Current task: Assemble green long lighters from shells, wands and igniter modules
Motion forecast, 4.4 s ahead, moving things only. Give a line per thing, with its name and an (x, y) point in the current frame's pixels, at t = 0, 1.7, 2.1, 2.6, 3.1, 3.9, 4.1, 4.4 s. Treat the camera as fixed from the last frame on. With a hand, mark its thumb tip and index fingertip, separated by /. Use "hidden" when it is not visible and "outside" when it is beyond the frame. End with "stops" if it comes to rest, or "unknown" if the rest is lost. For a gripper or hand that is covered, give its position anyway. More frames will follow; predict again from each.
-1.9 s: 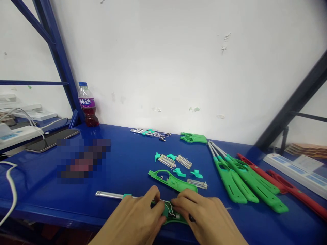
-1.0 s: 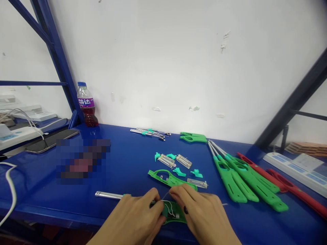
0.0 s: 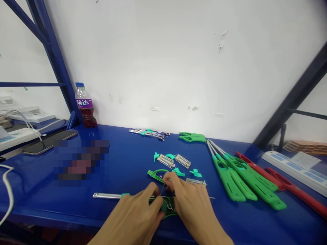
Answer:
thin metal pick tool with dark handle: (211, 197) (208, 191) (207, 194) (205, 193) hidden hidden hidden hidden
right hand: (172, 182)/(164, 182) (182, 191)/(160, 184) (176, 188)/(157, 182) (180, 194)/(156, 178) (172, 188)/(156, 180) (171, 183)/(163, 184) (171, 182)/(165, 186) (168, 187)/(160, 186)

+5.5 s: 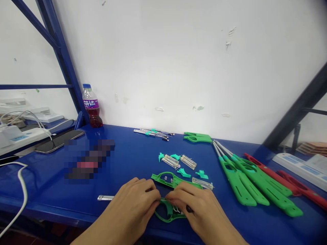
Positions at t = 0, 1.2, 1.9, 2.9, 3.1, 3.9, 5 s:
open green lighter body with metal wand: (164, 209) (156, 200) stops
green lighter shell half: (175, 181) (175, 181) (182, 182) (177, 173) (158, 157) (146, 163) (146, 163)
clear plastic lighter fuel module: (202, 183) (202, 183) (202, 180) (216, 162) (222, 159) (219, 162) (203, 165)
left hand: (152, 198)/(156, 208) (143, 183)/(155, 189) (149, 180)/(158, 181) (146, 166)/(151, 167) (131, 158)/(131, 156) (167, 174)/(171, 178) (155, 171)/(154, 176)
right hand: (177, 197)/(165, 202) (203, 164)/(191, 163) (198, 175)/(195, 178) (211, 162)/(205, 163) (213, 159)/(206, 149) (206, 162)/(201, 160) (185, 159)/(185, 162)

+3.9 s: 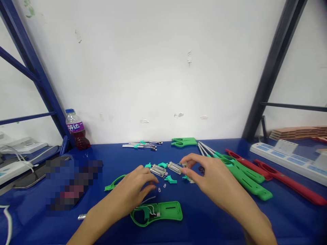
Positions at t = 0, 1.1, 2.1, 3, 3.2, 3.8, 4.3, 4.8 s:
clear plastic lighter fuel module: (187, 165) (170, 172) (144, 189) (144, 184) (142, 187) (136, 194) (134, 203) (168, 190)
tiny white plastic clip: hidden hidden (135, 185) (133, 188) (132, 190) (130, 197) (127, 204) hidden
thin metal pick tool with dark handle: hidden (186, 173) (175, 185) (176, 182) (174, 183) hidden hidden hidden
left hand: (153, 185)/(159, 188) (136, 184)/(138, 189) (132, 183)/(138, 182) (133, 185)/(132, 188) (133, 184)/(131, 188) (131, 192)/(116, 200) (129, 200)/(101, 214) (145, 197)/(151, 192)
right hand: (183, 167)/(180, 166) (162, 168)/(164, 171) (144, 191)/(145, 187) (145, 187)/(143, 186) (143, 188)/(142, 187) (151, 191)/(144, 205) (151, 200)/(139, 210) (169, 191)/(163, 190)

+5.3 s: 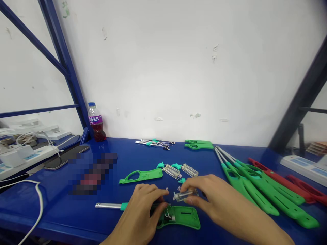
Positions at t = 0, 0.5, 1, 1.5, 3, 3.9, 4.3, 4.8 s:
left hand: (162, 202)/(171, 196) (164, 200)/(170, 207) (163, 194)/(170, 197) (164, 195)/(171, 198) (164, 196)/(172, 200) (165, 197)/(172, 203) stops
right hand: (187, 196)/(179, 196) (185, 197)/(178, 200) (182, 194)/(176, 193) (181, 194)/(176, 194) (184, 196)/(176, 199) (180, 201)/(175, 200) (182, 199)/(175, 200) (183, 199)/(175, 199)

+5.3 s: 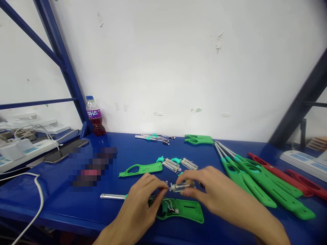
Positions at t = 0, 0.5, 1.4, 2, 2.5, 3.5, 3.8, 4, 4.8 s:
clear plastic lighter fuel module: (182, 186) (182, 188) (181, 186) (180, 187) (180, 184) (179, 187) (179, 188) (179, 188) (185, 197)
left hand: (165, 188)/(170, 192) (164, 189)/(170, 193) (164, 187)/(169, 192) (163, 188)/(169, 192) (163, 187)/(168, 190) (166, 194)/(171, 195) (166, 192)/(171, 196) (167, 193)/(171, 197) (158, 196)/(167, 196)
right hand: (183, 187)/(175, 186) (182, 192)/(175, 189) (183, 188)/(175, 187) (182, 191)/(174, 188) (180, 186)/(172, 186) (181, 183)/(177, 191) (181, 184)/(176, 193) (181, 185)/(176, 193) (185, 198)/(182, 199)

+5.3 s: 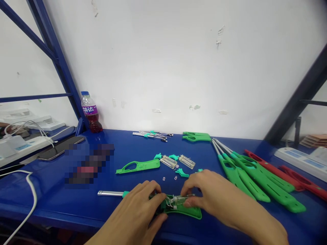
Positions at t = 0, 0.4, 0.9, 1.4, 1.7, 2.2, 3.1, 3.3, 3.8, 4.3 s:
left hand: (158, 213)/(166, 205) (159, 212)/(168, 206) (159, 211)/(176, 201) (160, 210)/(179, 202) (160, 212)/(177, 206) (160, 212)/(178, 206) (160, 212)/(175, 209) (161, 211)/(173, 212) (161, 211)/(173, 211) (159, 211)/(175, 210)
right hand: (187, 202)/(182, 203) (189, 199)/(180, 202) (190, 201)/(182, 206) (190, 201)/(186, 208) (193, 199)/(191, 209) (189, 201)/(185, 207) (190, 204)/(185, 214) (191, 205)/(184, 215) (189, 203)/(182, 212) (191, 202)/(179, 206)

